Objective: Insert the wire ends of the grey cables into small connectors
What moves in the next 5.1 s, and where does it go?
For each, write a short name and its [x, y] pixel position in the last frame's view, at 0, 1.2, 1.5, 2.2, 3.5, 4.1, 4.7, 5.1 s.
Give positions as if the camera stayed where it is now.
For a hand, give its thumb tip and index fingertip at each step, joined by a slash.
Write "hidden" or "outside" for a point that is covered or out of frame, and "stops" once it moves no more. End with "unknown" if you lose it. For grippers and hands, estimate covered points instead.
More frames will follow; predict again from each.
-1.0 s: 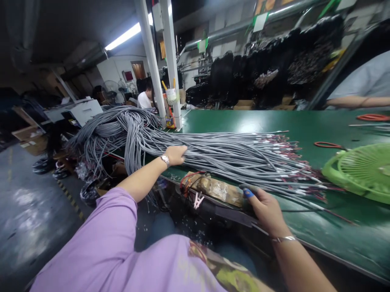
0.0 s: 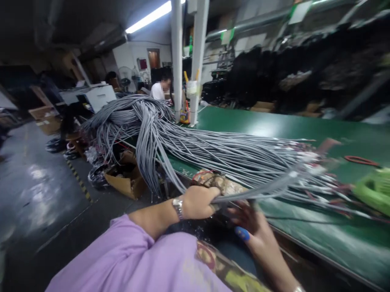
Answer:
bunch of grey cables with stripped wire ends: [229, 198] [192, 204] [183, 201] [186, 213] [185, 204] [187, 206] [185, 203] [188, 203]
left hand: [215, 206]/[216, 202] [206, 221]/[211, 236] [198, 207]/[199, 222] [204, 221]/[195, 229] [201, 206]/[195, 214] [204, 210]/[196, 220] [201, 206]/[193, 214] [205, 211]/[196, 215]

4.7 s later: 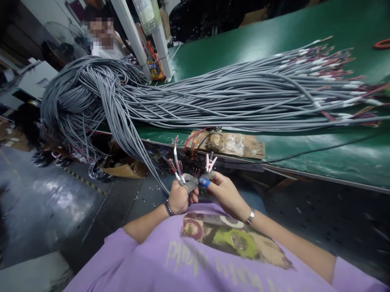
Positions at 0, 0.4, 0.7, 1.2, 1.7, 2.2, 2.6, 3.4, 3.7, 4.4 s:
bunch of grey cables with stripped wire ends: [182, 179] [185, 179] [190, 174] [191, 176] [189, 179] [190, 177] [190, 178] [188, 181] [189, 180] [188, 183]
left hand: [200, 177]/[194, 186] [205, 182]/[197, 186] [210, 180]/[201, 184] [210, 183]/[201, 185] [210, 183]/[201, 189] [212, 178]/[202, 185] [212, 179]/[202, 186] [209, 180]/[201, 188] [209, 178]/[204, 188] [208, 182]/[202, 193]
right hand: [200, 179]/[205, 183] [219, 160]/[210, 172] [213, 154]/[204, 163] [211, 152]/[204, 158] [212, 155]/[205, 159] [214, 155]/[206, 161] [211, 154]/[207, 158] [213, 156]/[206, 160] [214, 156]/[206, 161] [218, 155]/[206, 164]

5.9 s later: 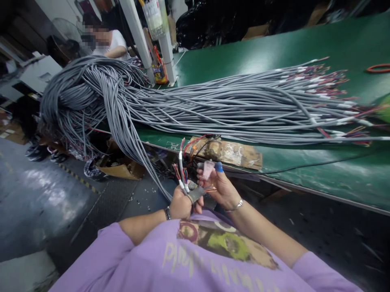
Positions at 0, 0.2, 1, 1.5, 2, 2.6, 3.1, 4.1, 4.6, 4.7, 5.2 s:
bunch of grey cables with stripped wire ends: [185, 187] [183, 187] [183, 185] [184, 186] [181, 186] [183, 185] [181, 187] [182, 187] [194, 193] [192, 191] [187, 191]
left hand: [205, 186]/[198, 195] [203, 186]/[196, 196] [206, 184]/[197, 192] [207, 185]/[198, 193] [202, 185]/[193, 192] [204, 184]/[195, 192] [203, 186]/[193, 193] [203, 186]/[194, 194] [215, 202]/[202, 211] [212, 198]/[202, 209] [208, 195]/[201, 205]
right hand: [217, 162]/[203, 166] [215, 162]/[203, 166] [210, 161]/[202, 165] [210, 161]/[203, 166] [211, 163]/[204, 166] [213, 164]/[203, 167] [214, 165]/[203, 173] [214, 169]/[204, 180] [196, 191]/[198, 193] [199, 188]/[199, 190] [199, 188]/[202, 191]

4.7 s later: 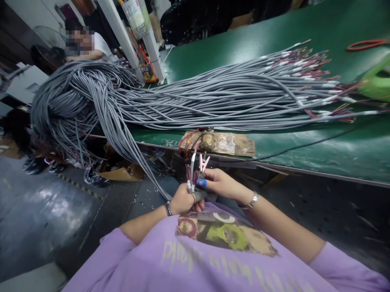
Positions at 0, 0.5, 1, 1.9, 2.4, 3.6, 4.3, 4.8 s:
bunch of grey cables with stripped wire ends: [191, 186] [186, 186] [178, 183] [178, 182] [179, 183] [178, 182] [177, 180] [185, 175]
left hand: [210, 190]/[202, 202] [207, 188]/[201, 198] [197, 181]/[194, 189] [196, 178]/[193, 189] [196, 179]/[193, 189] [196, 178]/[193, 189] [197, 179]/[193, 185] [203, 177]/[201, 183]
right hand: [197, 182]/[198, 184] [196, 181]/[200, 185] [194, 179]/[195, 182] [190, 175]/[194, 180] [189, 177]/[193, 179] [193, 177]/[197, 181] [211, 160]/[204, 169] [204, 156]/[199, 164]

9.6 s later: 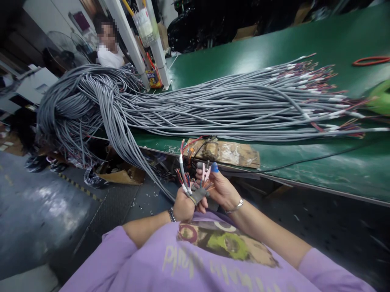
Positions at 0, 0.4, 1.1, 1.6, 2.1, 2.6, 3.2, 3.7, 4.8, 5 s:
left hand: [206, 187]/[204, 198] [205, 188]/[203, 198] [204, 186]/[204, 197] [204, 187]/[203, 199] [209, 192]/[203, 205] [211, 196]/[204, 208] [203, 190]/[201, 205] [207, 188]/[203, 196] [207, 189]/[202, 199] [204, 190]/[201, 201]
right hand: [208, 162]/[200, 169] [212, 161]/[199, 169] [210, 164]/[200, 169] [213, 162]/[200, 169] [206, 190]/[206, 192] [204, 190]/[204, 190] [204, 188]/[207, 192] [209, 170]/[204, 177] [214, 160]/[201, 169] [209, 164]/[201, 168]

